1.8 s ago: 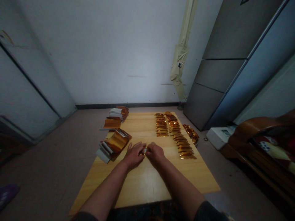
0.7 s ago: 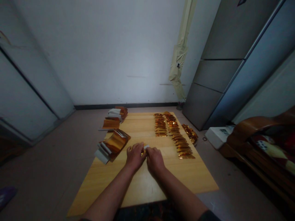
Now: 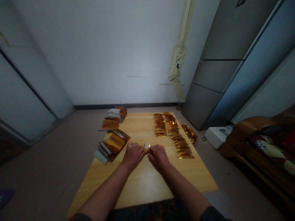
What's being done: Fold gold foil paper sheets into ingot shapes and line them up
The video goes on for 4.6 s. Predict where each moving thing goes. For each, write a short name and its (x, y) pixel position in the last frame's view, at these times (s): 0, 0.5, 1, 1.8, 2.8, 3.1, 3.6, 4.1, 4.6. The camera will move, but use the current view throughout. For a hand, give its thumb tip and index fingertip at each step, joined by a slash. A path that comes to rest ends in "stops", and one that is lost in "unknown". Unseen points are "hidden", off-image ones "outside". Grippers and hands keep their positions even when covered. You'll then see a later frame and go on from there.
left hand: (146, 151)/(144, 152) (143, 147)/(145, 147) (140, 148)/(144, 141) (140, 148)/(144, 144) (143, 145)/(143, 147) (143, 146)/(144, 147) (142, 148)/(146, 148) (141, 151)/(144, 149) (143, 153)/(145, 155)
right hand: (150, 154)/(149, 153) (151, 148)/(150, 151) (153, 147)/(150, 147) (152, 147)/(151, 147) (153, 148)/(151, 148) (154, 148)/(152, 148) (154, 148)/(152, 149) (154, 150)/(151, 150) (153, 151)/(151, 152)

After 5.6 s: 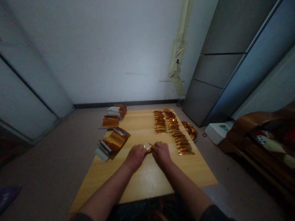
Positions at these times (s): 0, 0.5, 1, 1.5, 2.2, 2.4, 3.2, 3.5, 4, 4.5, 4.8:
left hand: (148, 152)/(148, 151) (143, 149)/(147, 152) (142, 147)/(144, 143) (142, 147)/(143, 148) (142, 145)/(142, 148) (141, 147)/(142, 148) (141, 148)/(142, 148) stops
right hand: (152, 150)/(151, 150) (152, 149)/(151, 150) (152, 144)/(151, 144) (152, 144)/(152, 144) (152, 144)/(152, 146) (152, 144)/(152, 146) (146, 146)/(151, 144) (146, 148)/(151, 143) (154, 147)/(152, 146) (152, 147)/(152, 146) (155, 147)/(152, 146)

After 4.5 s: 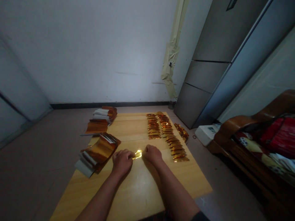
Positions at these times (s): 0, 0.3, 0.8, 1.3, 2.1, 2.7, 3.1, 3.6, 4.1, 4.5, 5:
gold foil paper sheet: (137, 154) (139, 154) (140, 154) (139, 153) (139, 153) (138, 154) (138, 154) (138, 147) stops
left hand: (130, 159)/(135, 157) (131, 158)/(134, 158) (132, 158)/(134, 159) (133, 157)/(136, 156) (134, 154)/(135, 156) (134, 154)/(135, 153) (133, 154)/(134, 152) (138, 150)/(138, 153) (138, 149)/(136, 153) (138, 149)/(137, 153) (137, 150)/(137, 151)
right hand: (146, 154)/(145, 153) (148, 154)/(145, 153) (149, 155)/(146, 154) (147, 154)/(145, 155) (143, 150)/(145, 153) (144, 151)/(145, 152) (144, 152)/(143, 151) (141, 147)/(143, 144) (140, 147)/(142, 146) (140, 149)/(142, 151) (141, 148)/(142, 150)

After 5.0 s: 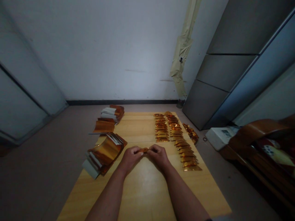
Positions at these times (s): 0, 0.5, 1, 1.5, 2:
left hand: (143, 153)/(144, 153) (143, 153)/(145, 151) (142, 151)/(143, 144) (142, 150)/(141, 143) (141, 150)/(141, 149)

